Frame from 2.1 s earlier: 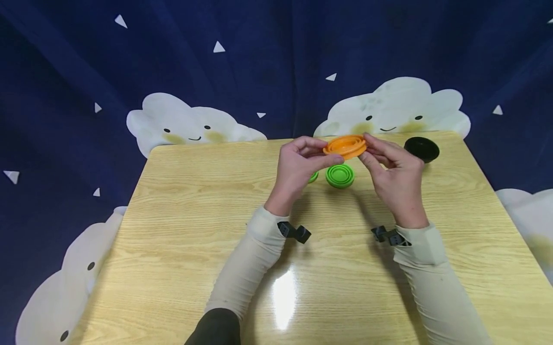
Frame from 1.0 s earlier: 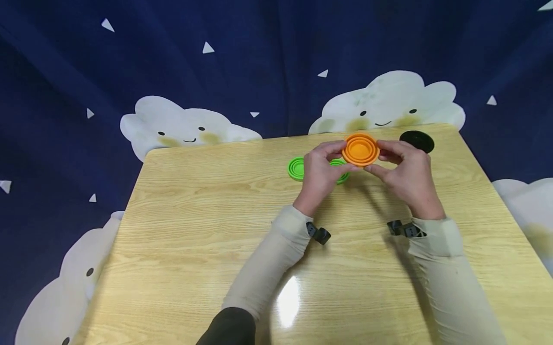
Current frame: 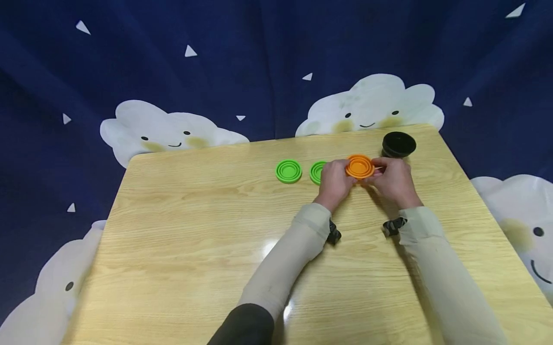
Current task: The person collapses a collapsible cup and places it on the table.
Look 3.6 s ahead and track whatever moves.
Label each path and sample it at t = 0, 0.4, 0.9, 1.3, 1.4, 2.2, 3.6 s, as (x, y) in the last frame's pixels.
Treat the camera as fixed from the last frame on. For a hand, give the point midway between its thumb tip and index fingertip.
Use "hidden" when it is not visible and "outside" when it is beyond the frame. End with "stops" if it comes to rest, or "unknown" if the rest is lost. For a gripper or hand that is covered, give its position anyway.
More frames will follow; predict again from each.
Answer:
black collapsible cup: (398, 146) (398, 146) (398, 146) (398, 146) (398, 146) (398, 145) (361, 149)
left hand: (356, 171) (350, 177) (354, 176) (365, 162) (370, 158) (389, 145) (353, 147)
right hand: (370, 171) (368, 177) (369, 177) (384, 171) (387, 169) (410, 150) (375, 149)

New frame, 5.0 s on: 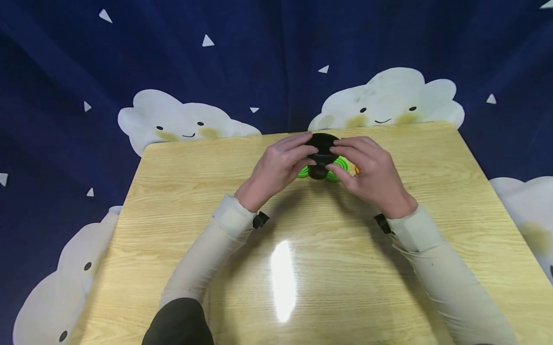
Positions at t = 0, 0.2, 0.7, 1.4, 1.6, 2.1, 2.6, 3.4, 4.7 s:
black collapsible cup: hidden (323, 155) (323, 168) (341, 155) (342, 154) (332, 151) (329, 142) (335, 143) (337, 147)

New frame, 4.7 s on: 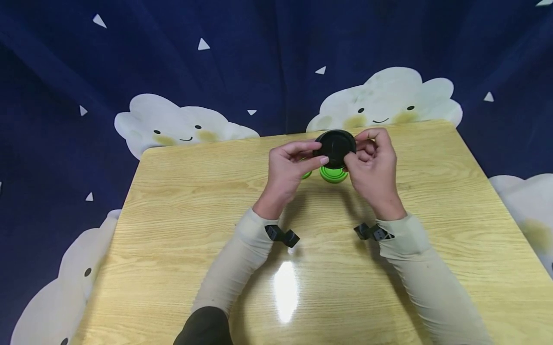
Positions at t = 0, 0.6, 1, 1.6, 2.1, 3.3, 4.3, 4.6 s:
black collapsible cup: (335, 149) (335, 145) (334, 146) (333, 146) (337, 147) (342, 144) (350, 140) (354, 139)
left hand: (325, 152) (326, 145) (324, 142) (329, 143) (325, 137) (330, 139) (339, 141) (342, 142)
right hand: (352, 145) (350, 144) (343, 145) (345, 147) (346, 145) (358, 140) (368, 137) (370, 141)

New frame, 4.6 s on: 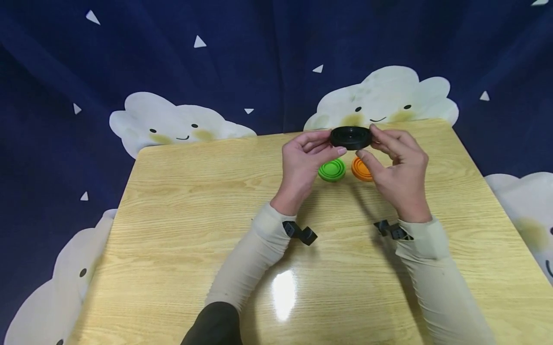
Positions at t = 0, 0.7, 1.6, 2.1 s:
black collapsible cup: (352, 138) (378, 140) (405, 154) (407, 161)
left hand: (339, 141) (367, 145) (395, 157) (399, 165)
right hand: (368, 140) (391, 145) (418, 162) (419, 166)

